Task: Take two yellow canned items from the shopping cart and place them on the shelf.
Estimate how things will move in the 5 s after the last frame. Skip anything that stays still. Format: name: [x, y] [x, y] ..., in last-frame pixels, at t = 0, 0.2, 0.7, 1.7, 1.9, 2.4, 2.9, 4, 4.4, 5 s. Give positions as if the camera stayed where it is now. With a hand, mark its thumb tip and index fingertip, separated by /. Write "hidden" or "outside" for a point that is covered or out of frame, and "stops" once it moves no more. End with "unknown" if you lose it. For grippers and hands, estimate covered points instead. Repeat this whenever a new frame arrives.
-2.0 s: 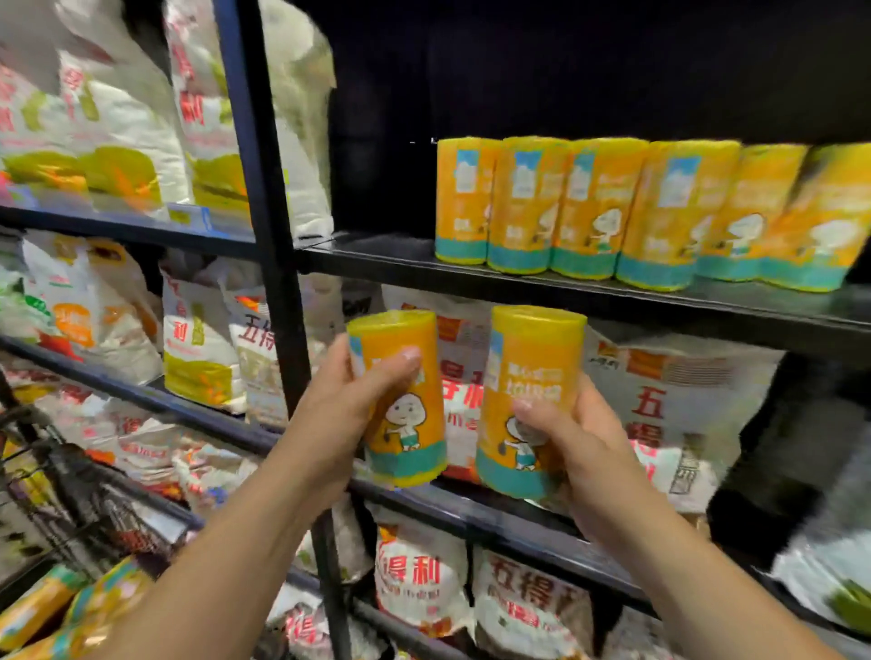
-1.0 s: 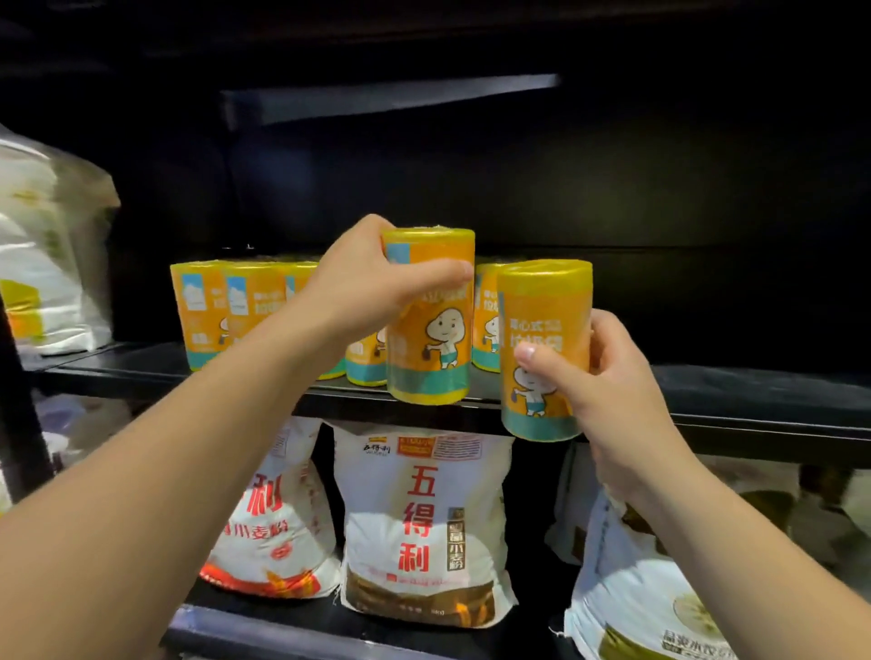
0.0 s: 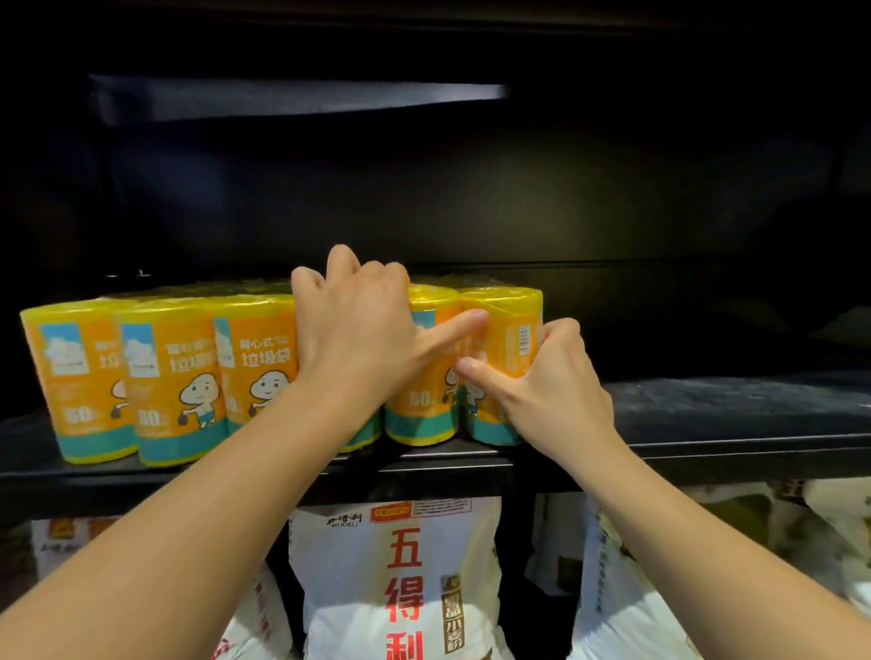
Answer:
left hand: [486, 306]/[395, 300] [483, 312]/[392, 302] [487, 319]/[393, 306] [361, 516]/[311, 439] outside/[80, 617] unknown
right hand: [458, 360]/[525, 330] [450, 357]/[523, 328] [445, 362]/[520, 322] [426, 542]/[451, 460] outside/[238, 631] unknown

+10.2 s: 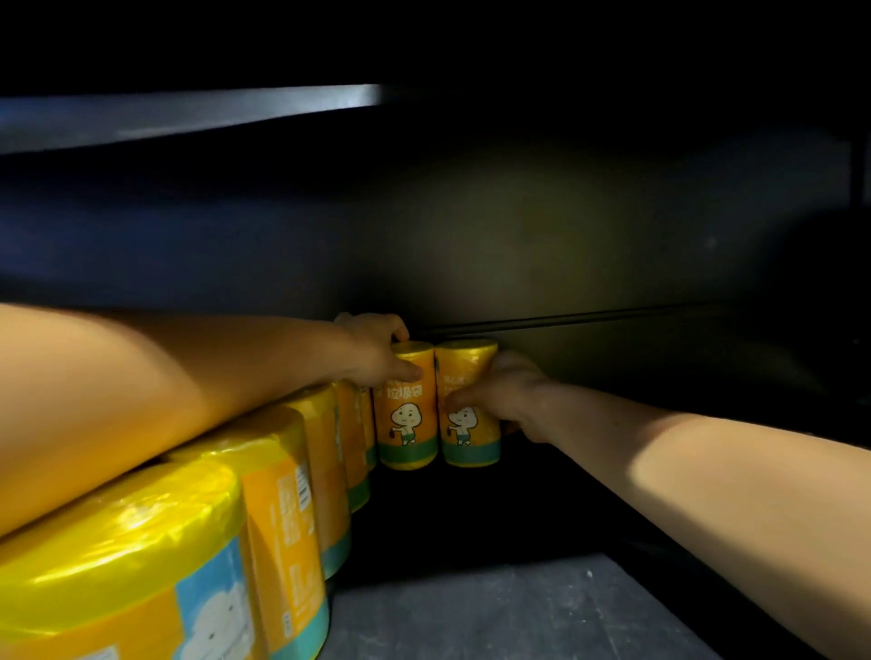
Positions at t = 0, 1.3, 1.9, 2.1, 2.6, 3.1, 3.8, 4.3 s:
yellow cylindrical garbage bag roll: [406, 406] [386, 430] [386, 430] [386, 430] hidden hidden hidden hidden
yellow cylindrical garbage bag roll: [468, 403] [457, 423] [457, 423] [457, 423] hidden hidden hidden hidden
left hand: [423, 371]/[407, 336] [407, 313]/[408, 274] unknown
right hand: [439, 410]/[458, 385] [436, 362]/[495, 307] unknown

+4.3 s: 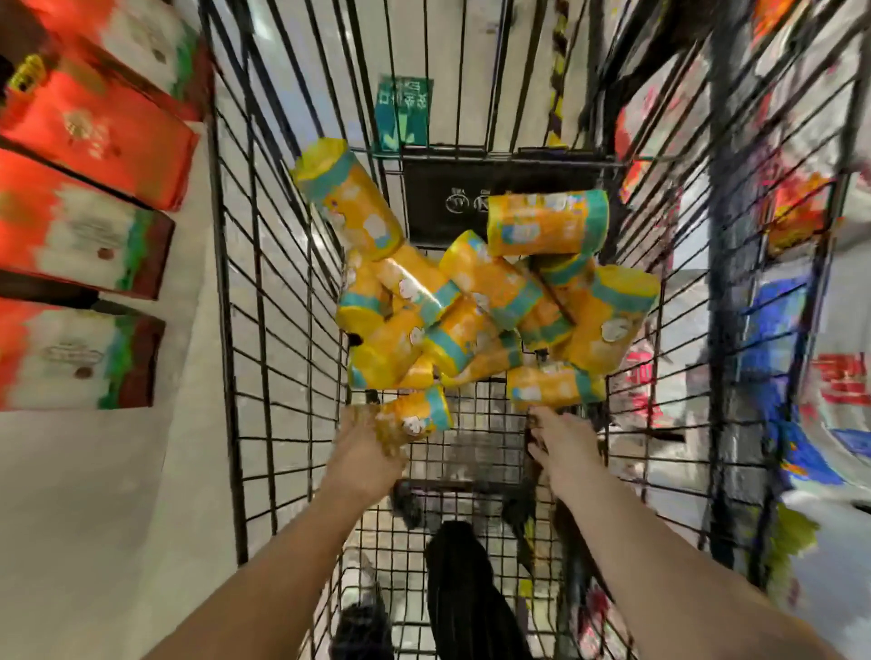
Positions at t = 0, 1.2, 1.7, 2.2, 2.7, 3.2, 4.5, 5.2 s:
yellow cylindrical garbage bag roll: [411, 415] [445, 445] [412, 544] hidden hidden hidden hidden hidden
yellow cylindrical garbage bag roll: [554, 385] [542, 435] [585, 588] hidden hidden hidden hidden hidden
left hand: [399, 443]/[384, 411] [465, 472]/[423, 431] [459, 594]/[383, 479] unknown
right hand: [528, 407]/[548, 414] [533, 433]/[536, 453] [573, 618]/[632, 606] unknown

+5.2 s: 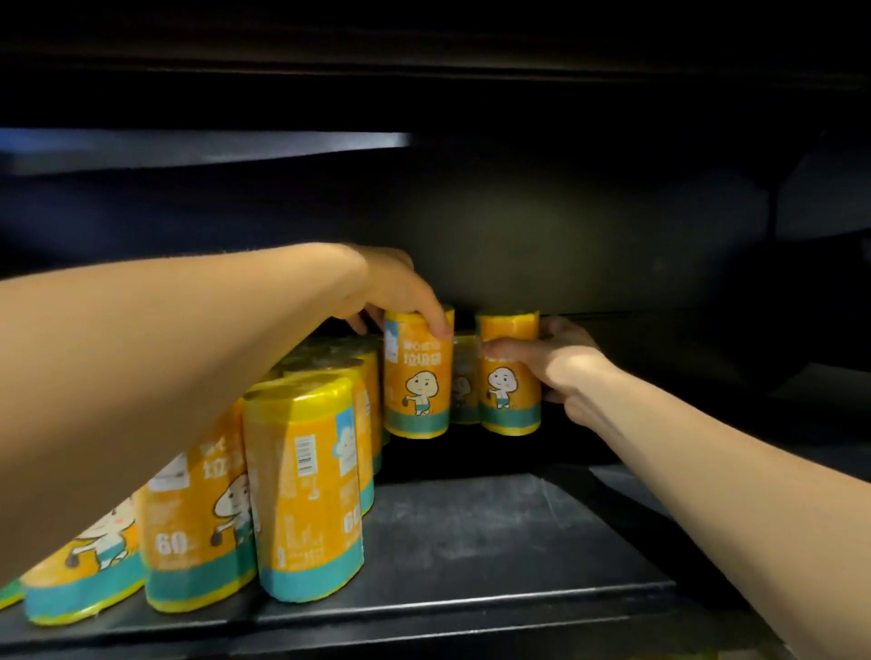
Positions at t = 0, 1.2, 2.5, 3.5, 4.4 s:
yellow cylindrical garbage bag roll: [418, 373] [418, 395] [410, 438] hidden hidden
yellow cylindrical garbage bag roll: [509, 372] [472, 390] [476, 427] hidden hidden
left hand: [451, 336]/[429, 323] [449, 361]/[417, 347] [376, 365]/[388, 344] unknown
right hand: [483, 345]/[514, 329] [450, 375]/[466, 359] [476, 391]/[479, 360] unknown

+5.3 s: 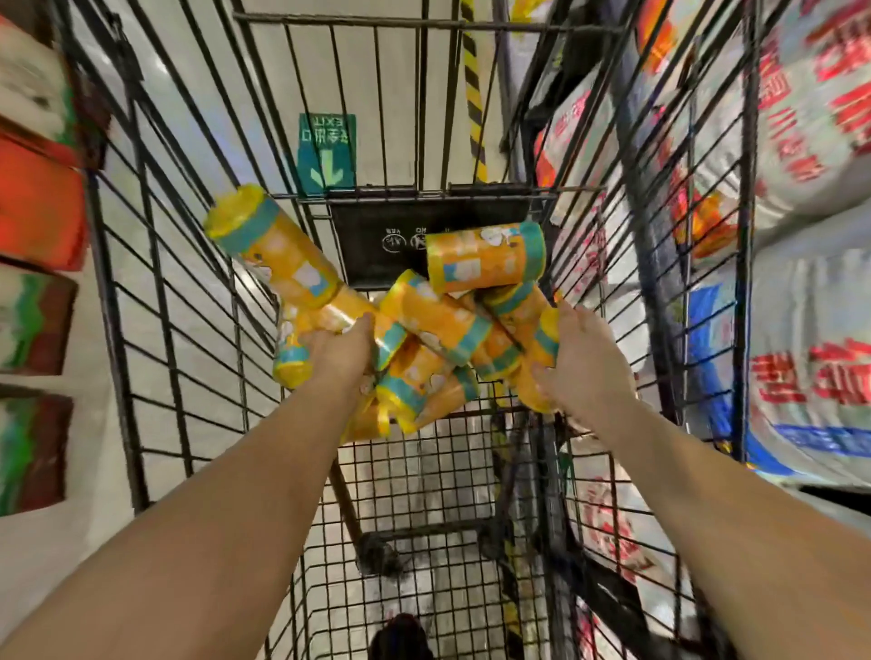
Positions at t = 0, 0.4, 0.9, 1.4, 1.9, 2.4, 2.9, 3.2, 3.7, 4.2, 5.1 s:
yellow cylindrical garbage bag roll: [358, 324] [360, 319] [364, 343] [445, 435] [679, 589] hidden hidden hidden hidden hidden hidden
yellow cylindrical garbage bag roll: [543, 359] [536, 366] [526, 400] [589, 476] outside hidden hidden hidden hidden hidden hidden
left hand: [369, 311]/[312, 333] [362, 302]/[298, 330] [382, 317]/[345, 335] [475, 438]/[457, 412] [722, 568]/[737, 566] unknown
right hand: [532, 359]/[568, 296] [525, 377]/[555, 318] [503, 413]/[568, 381] [625, 506]/[581, 485] outside unknown

